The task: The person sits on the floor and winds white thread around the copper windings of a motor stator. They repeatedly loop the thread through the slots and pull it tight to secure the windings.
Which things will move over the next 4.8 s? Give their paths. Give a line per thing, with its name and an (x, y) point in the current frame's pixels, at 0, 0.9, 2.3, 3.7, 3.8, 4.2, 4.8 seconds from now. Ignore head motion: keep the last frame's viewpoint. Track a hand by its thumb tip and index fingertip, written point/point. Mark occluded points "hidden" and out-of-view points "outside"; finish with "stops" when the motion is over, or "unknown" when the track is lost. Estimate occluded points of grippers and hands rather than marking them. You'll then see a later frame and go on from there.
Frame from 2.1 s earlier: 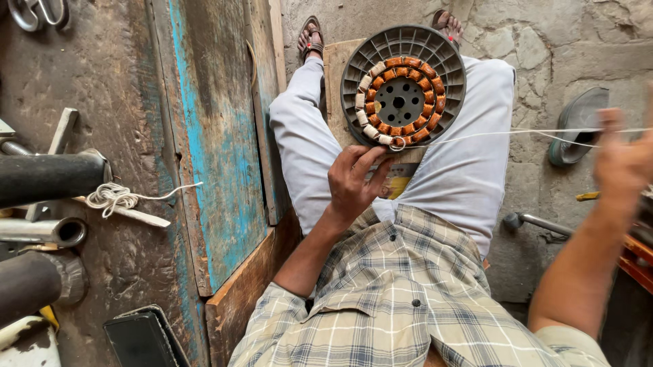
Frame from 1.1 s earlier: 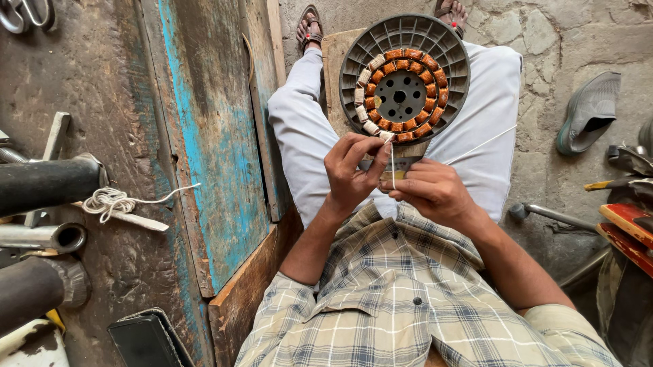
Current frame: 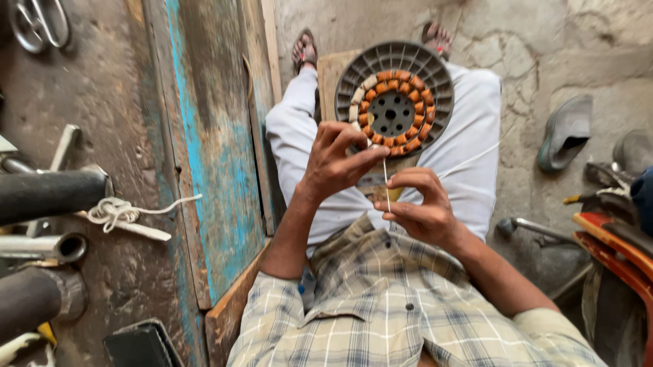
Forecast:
long white binding thread: (387, 183) (388, 166) (382, 162) (387, 162) (387, 154) (390, 142) (398, 138)
left hand: (381, 163)/(386, 151) (390, 158)/(392, 148) (384, 151)/(385, 144) (393, 158)/(383, 142) (397, 158)/(383, 143) (396, 157)/(385, 147) (388, 156)/(383, 151)
right hand: (379, 221)/(376, 205) (395, 210)/(394, 212) (373, 213)/(381, 211) (398, 204)/(398, 209) (415, 173)/(409, 184) (411, 105)/(399, 128) (418, 130)/(403, 152)

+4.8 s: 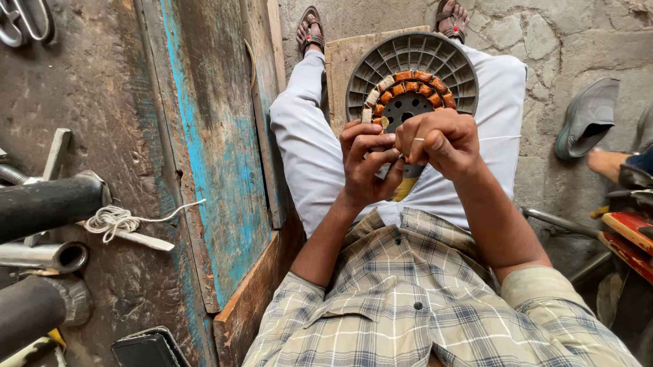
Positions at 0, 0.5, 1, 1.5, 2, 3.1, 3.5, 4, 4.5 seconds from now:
long white binding thread: (413, 143) (400, 176) (419, 215) (413, 177) (412, 185) (390, 158) (379, 177) (409, 185) (403, 200)
left hand: (400, 158)/(395, 154) (402, 160)/(394, 145) (421, 199)/(417, 191) (385, 201)/(395, 202) (400, 181)/(394, 182) (403, 168)/(395, 168) (362, 204)/(371, 200) (329, 167)/(332, 168) (388, 203)/(394, 195)
right hand: (439, 138)/(420, 159) (420, 235)/(415, 237) (421, 239)/(420, 225) (441, 178)/(441, 174) (450, 196)/(436, 188) (403, 120)/(404, 136) (471, 142)/(450, 159) (473, 186)/(470, 189) (423, 195)/(424, 187)

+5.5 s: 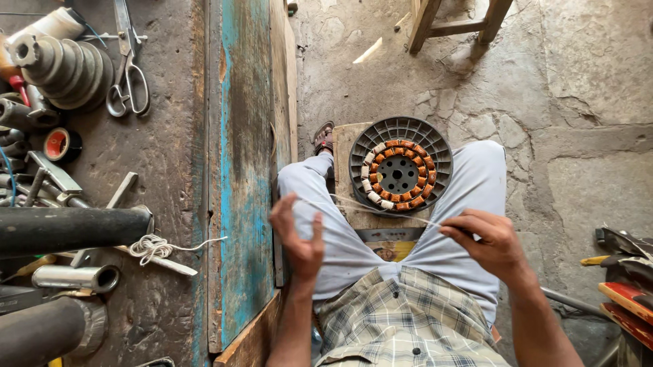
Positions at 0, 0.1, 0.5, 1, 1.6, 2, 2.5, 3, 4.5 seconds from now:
long white binding thread: (383, 212) (392, 220) (388, 205) (392, 229) (395, 231) (410, 238) (381, 199) (387, 216) (332, 194)
left hand: (318, 215)/(308, 202) (376, 245)/(366, 221) (282, 201)/(290, 200) (356, 226)/(361, 225) (372, 233)/(377, 226) (397, 244)/(398, 225) (280, 198)/(286, 199) (352, 219)/(351, 221) (385, 278)/(385, 273)
right hand: (438, 234)/(439, 226) (419, 252)/(421, 241) (469, 220)/(472, 214) (434, 241)/(435, 234) (425, 240)/(427, 232) (425, 247)/(428, 239) (484, 205)/(488, 200) (455, 223)/(459, 215) (538, 178)/(541, 169)

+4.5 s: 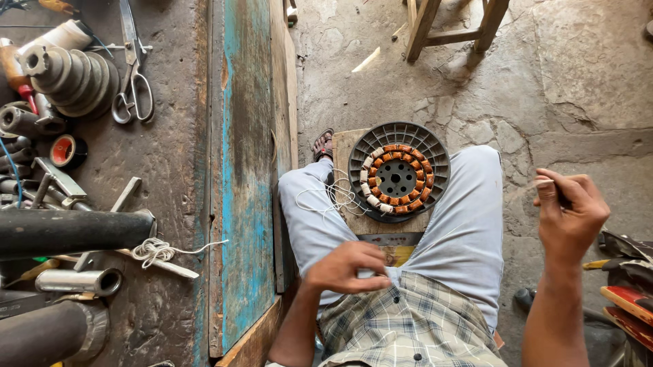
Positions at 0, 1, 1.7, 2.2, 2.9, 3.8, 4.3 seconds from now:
left hand: (385, 282)/(385, 277) (399, 250)/(399, 248) (401, 245)/(393, 240) (398, 247)/(385, 237) (388, 231)/(380, 229) (385, 227)/(381, 225) (383, 222)/(377, 219)
right hand: (534, 181)/(538, 172) (433, 236)/(427, 231) (415, 240)/(412, 228) (406, 248)/(405, 238) (415, 236)/(418, 229) (417, 223)/(428, 223) (414, 202)/(415, 196)

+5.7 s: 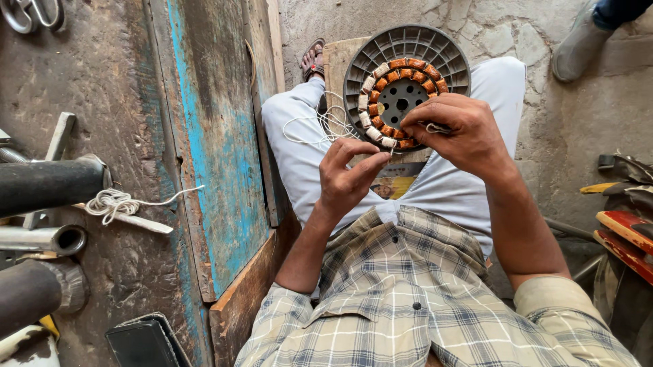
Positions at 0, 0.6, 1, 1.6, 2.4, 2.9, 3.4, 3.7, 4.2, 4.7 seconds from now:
long white binding thread: (329, 124) (327, 129) (333, 131) (335, 132) (395, 164) (399, 165) (390, 167) (387, 165) (385, 167) (394, 165)
left hand: (387, 162)/(386, 155) (393, 178)/(389, 172) (380, 184)/(382, 178) (373, 177)/(371, 173) (379, 175)/(379, 166) (395, 188)/(395, 184) (375, 190)/(408, 194) (366, 185)/(405, 185) (365, 198)/(394, 187) (385, 230)/(404, 217)
right hand: (411, 129)/(408, 120) (425, 139)/(428, 122) (423, 171)/(421, 160) (412, 178)/(401, 170) (385, 225)/(386, 216) (405, 246)/(403, 231) (387, 258)/(386, 238) (412, 229)/(423, 203) (433, 204)/(434, 196) (523, 141)/(550, 115)

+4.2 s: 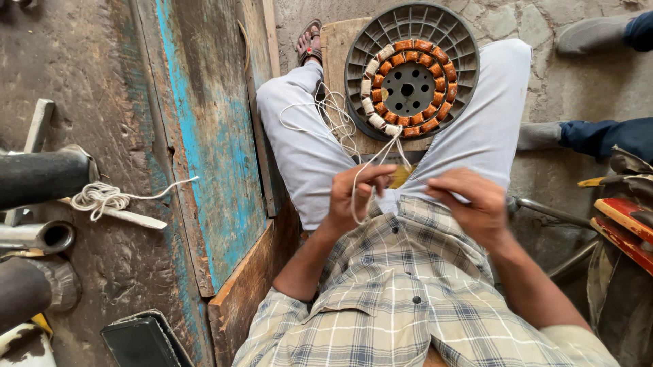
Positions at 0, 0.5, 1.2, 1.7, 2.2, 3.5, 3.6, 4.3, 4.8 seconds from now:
long white binding thread: (386, 155) (393, 153) (395, 161) (394, 158) (402, 142) (430, 126) (429, 125) (384, 139) (380, 137)
left hand: (366, 187)/(394, 176) (387, 220)/(405, 206) (393, 233)/(406, 215) (397, 231)/(409, 215) (396, 228)/(408, 211) (385, 183)/(393, 175) (383, 172)/(391, 160) (384, 158)/(388, 142) (385, 159)/(388, 142)
right hand: (434, 192)/(435, 184) (525, 127)/(554, 100) (494, 129)/(514, 98) (570, 83)/(589, 65) unknown

